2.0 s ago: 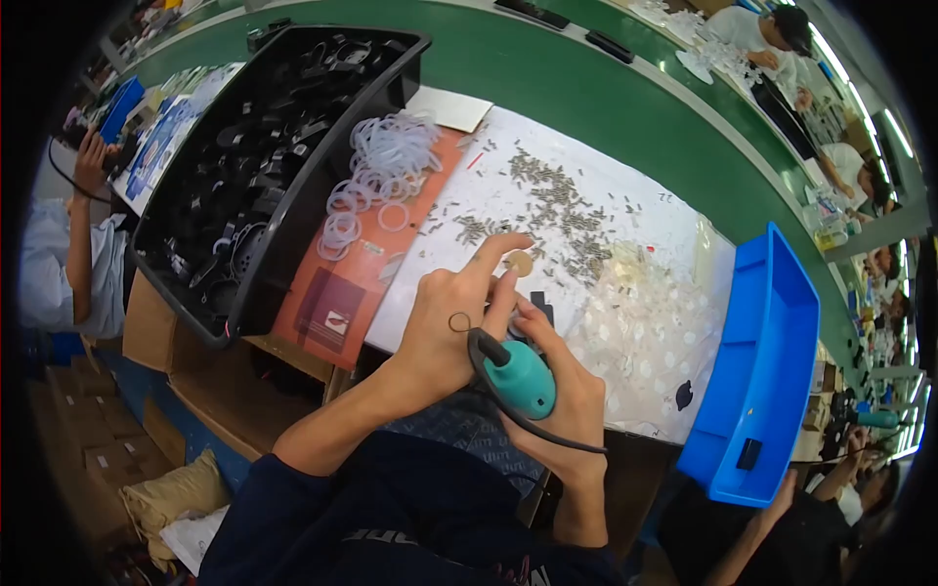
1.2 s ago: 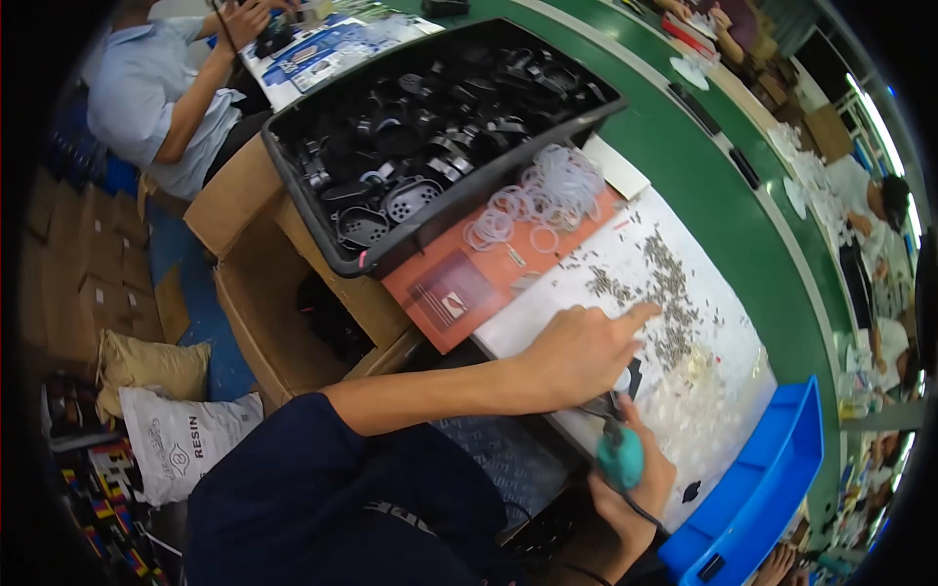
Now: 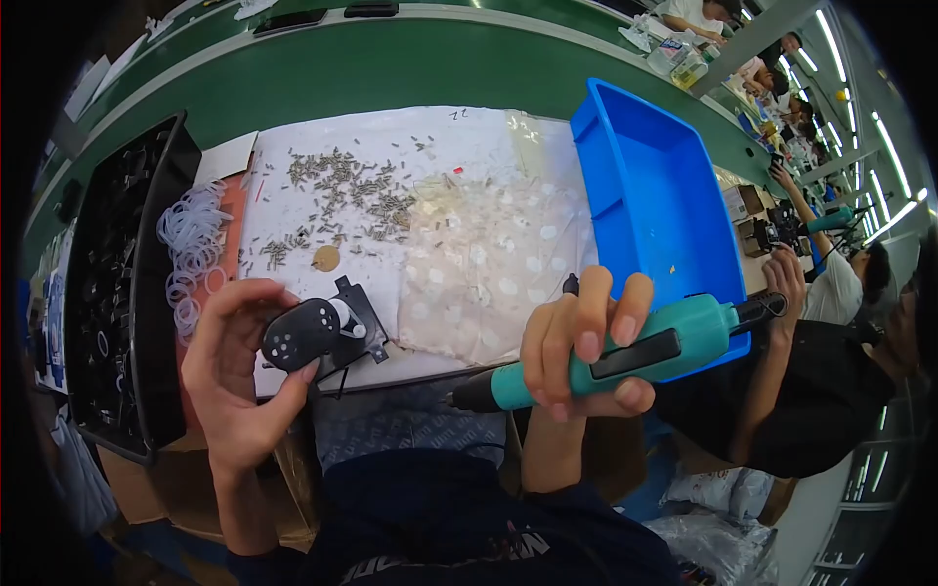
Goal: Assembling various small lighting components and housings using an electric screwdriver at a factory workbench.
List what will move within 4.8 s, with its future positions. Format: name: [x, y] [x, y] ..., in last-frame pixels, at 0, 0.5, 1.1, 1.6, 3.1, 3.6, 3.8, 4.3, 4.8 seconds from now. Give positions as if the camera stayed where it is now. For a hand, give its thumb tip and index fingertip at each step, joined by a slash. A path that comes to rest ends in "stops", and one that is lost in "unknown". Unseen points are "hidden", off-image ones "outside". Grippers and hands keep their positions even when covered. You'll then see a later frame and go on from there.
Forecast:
teal electric screwdriver: [623, 356] [590, 342] [561, 344] [566, 336] [485, 108] [505, 119] [502, 112] [507, 139] [496, 135]
black oval perforated cover: [300, 334] [332, 294] [358, 312] stops
left hand: [311, 370]/[279, 290] [325, 324]/[341, 264] [363, 311]/[372, 291] [361, 309]/[366, 293] [395, 208]/[385, 199] [403, 215]/[398, 200] [400, 209]/[394, 198] [395, 215]/[394, 181] [398, 223]/[402, 180]
right hand: [625, 393]/[625, 330] [576, 372]/[590, 280] [529, 370]/[549, 287] [540, 363]/[575, 277] [468, 89]/[463, 40] [479, 91]/[479, 48] [471, 96]/[473, 52] [550, 92]/[528, 55] [524, 99]/[503, 59]

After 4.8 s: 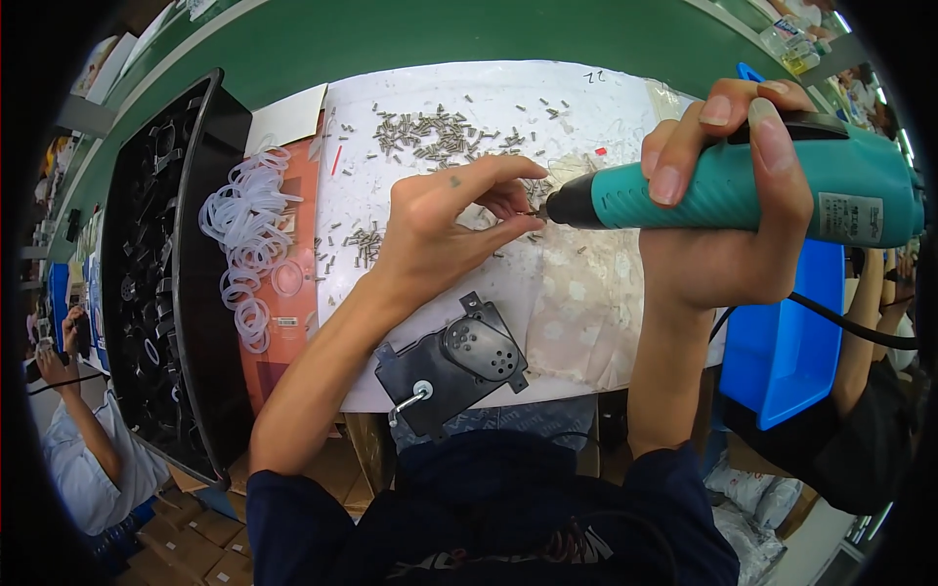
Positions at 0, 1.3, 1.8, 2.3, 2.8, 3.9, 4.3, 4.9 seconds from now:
teal electric screwdriver: [737, 188] [749, 439] [687, 488] [708, 452] [693, 437] [788, 191] [769, 182] [772, 196]
small metal screw: [531, 214] [500, 454] hidden hidden hidden hidden hidden hidden
left hand: [531, 221]/[545, 170] [503, 333]/[532, 278] [481, 332]/[524, 275] [479, 326]/[527, 258] [483, 322]/[522, 237] [474, 157]/[471, 143] [514, 207]/[510, 178] [526, 222]/[513, 206]
right hand: [789, 160]/[759, 76] [854, 429]/[879, 298] [660, 466]/[696, 273] [514, 379]/[562, 300] [478, 412]/[519, 362] [775, 128]/[788, 95] [793, 136]/[789, 92] [792, 144]/[785, 103]

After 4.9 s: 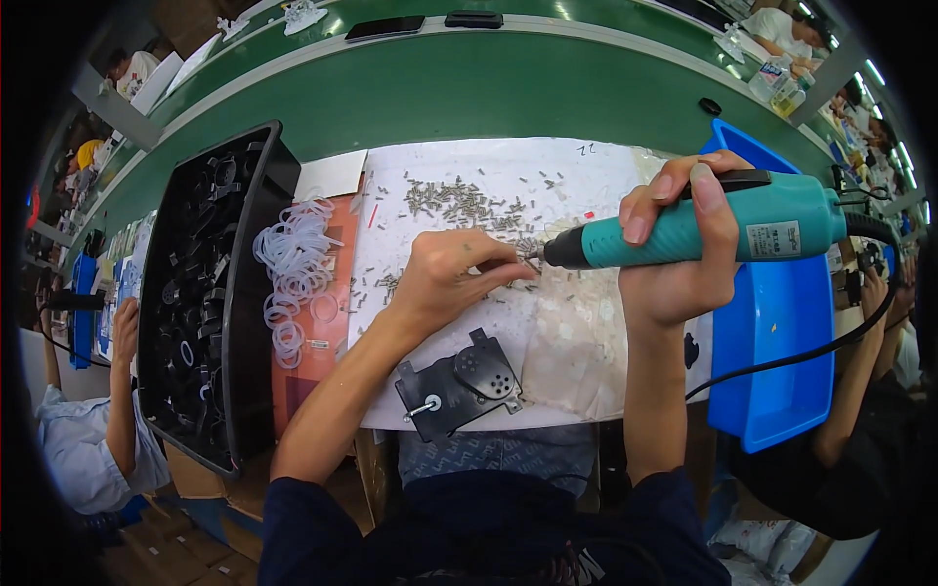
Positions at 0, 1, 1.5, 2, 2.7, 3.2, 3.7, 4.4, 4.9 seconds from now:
teal electric screwdriver: [701, 227] [687, 228] [683, 234] [647, 223] [651, 223] [647, 222] [641, 264] [695, 274] [754, 364]
black gearbox housing with metal crank: [457, 387] [457, 387] [457, 389] [451, 390] [448, 391] [449, 390] [463, 386] [450, 377] [341, 248]
small metal screw: [528, 261] [520, 267] [551, 341] hidden hidden hidden hidden hidden hidden
left hand: [523, 273]/[513, 259] [522, 282]/[507, 266] [456, 432]/[486, 367] [442, 432]/[489, 378] [441, 432]/[489, 379] [440, 429]/[486, 373] [452, 424]/[491, 374] [447, 420]/[495, 371] [302, 301]/[301, 167]
right hand: [711, 181]/[708, 149] [701, 178]/[694, 147] [645, 189]/[624, 151] [561, 221]/[574, 189] [561, 213]/[571, 193] [547, 217]/[555, 190] [527, 265]/[548, 257] [628, 293]/[604, 261] [774, 353]/[762, 328]

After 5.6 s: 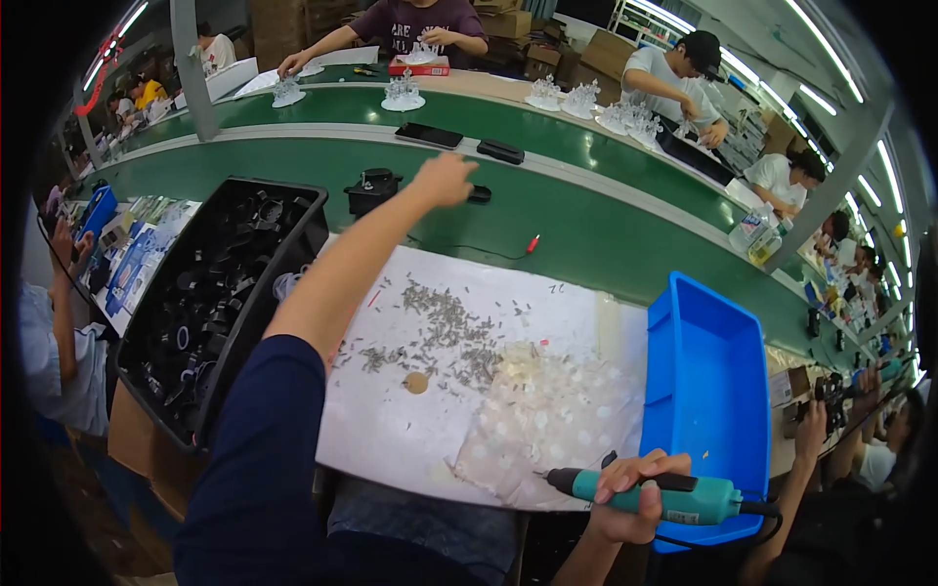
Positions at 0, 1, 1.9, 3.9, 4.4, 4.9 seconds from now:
teal electric screwdriver: [652, 494] [586, 462] [638, 424] [646, 568] [638, 570] [637, 579]
black gearbox housing with crank and wire: hidden hidden hidden [447, 419] [406, 478] [375, 423]
black gearbox housing with crank and wire: hidden hidden hidden [409, 406] [458, 432] [511, 456]
left hand: [463, 187]/[463, 172] [183, 472]/[189, 466] [298, 505]/[293, 487] [139, 144]/[138, 100] [533, 374]/[582, 316] [550, 489]/[550, 457]
right hand: [651, 485]/[650, 468] [657, 437]/[642, 422] [690, 400]/[676, 379] [671, 563]/[672, 541] [655, 562]/[655, 544] [654, 571]/[651, 554]

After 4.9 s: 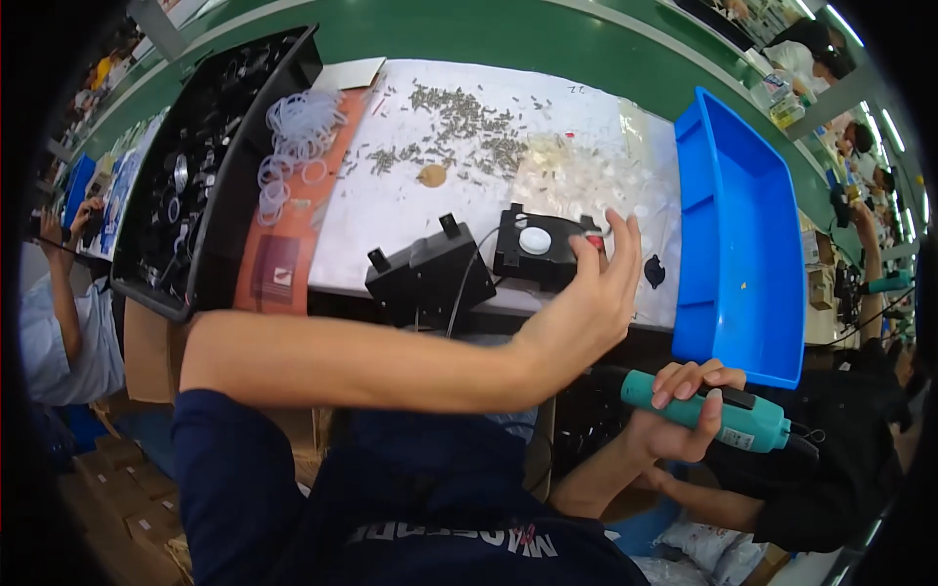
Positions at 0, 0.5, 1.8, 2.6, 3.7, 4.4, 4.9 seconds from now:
teal electric screwdriver: [701, 409] [701, 417] [552, 343] [450, 304] [431, 306] [433, 288] [430, 290]
black gearbox housing with crank and wire: [545, 246] [569, 273] [542, 255] stops
translucent rubber ring: hidden hidden hidden [363, 229] [385, 237] [389, 234] [391, 232]
left hand: [594, 285]/[592, 243] [608, 334]/[617, 293] [303, 259]/[298, 234] [339, 219]/[339, 217] [383, 274]/[381, 240] [375, 263]/[362, 194] [194, 174]/[179, 170]
right hand: [719, 400]/[715, 376] [728, 406]/[722, 385] [521, 311]/[533, 304] [392, 314]/[403, 277] [395, 306]/[405, 286] [405, 297]/[414, 284] [405, 296]/[417, 291]

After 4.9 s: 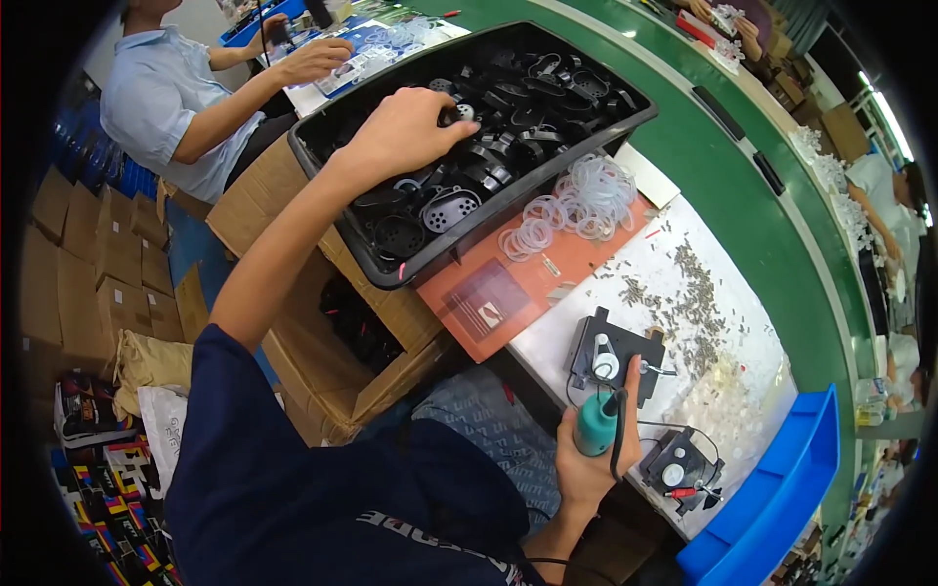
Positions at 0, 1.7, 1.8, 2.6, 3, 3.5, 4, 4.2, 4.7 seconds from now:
teal electric screwdriver: [598, 422] [587, 451] [589, 451] [670, 539] [756, 558] [810, 433] [804, 417] [801, 422] [770, 415]
black oval perforated cover: [456, 114] [588, 356] [590, 354] [599, 341] stops
small metal screw: hidden hidden hidden hidden hidden [718, 308] [714, 316] [711, 329] [655, 344]
left hand: [466, 127]/[447, 104] [584, 352]/[606, 350] [583, 352]/[607, 349] [682, 294]/[697, 277] [686, 315]/[691, 302] [711, 304]/[723, 291] [706, 310]/[721, 299] [707, 321]/[724, 310] [657, 254]/[668, 247]
right hand: [575, 410]/[589, 415] [568, 423]/[588, 425] [566, 426]/[587, 426] [642, 519]/[667, 503] [778, 562]/[793, 535] [852, 452]/[862, 409] [844, 429]/[852, 394] [843, 427]/[849, 397] [855, 451]/[850, 401]

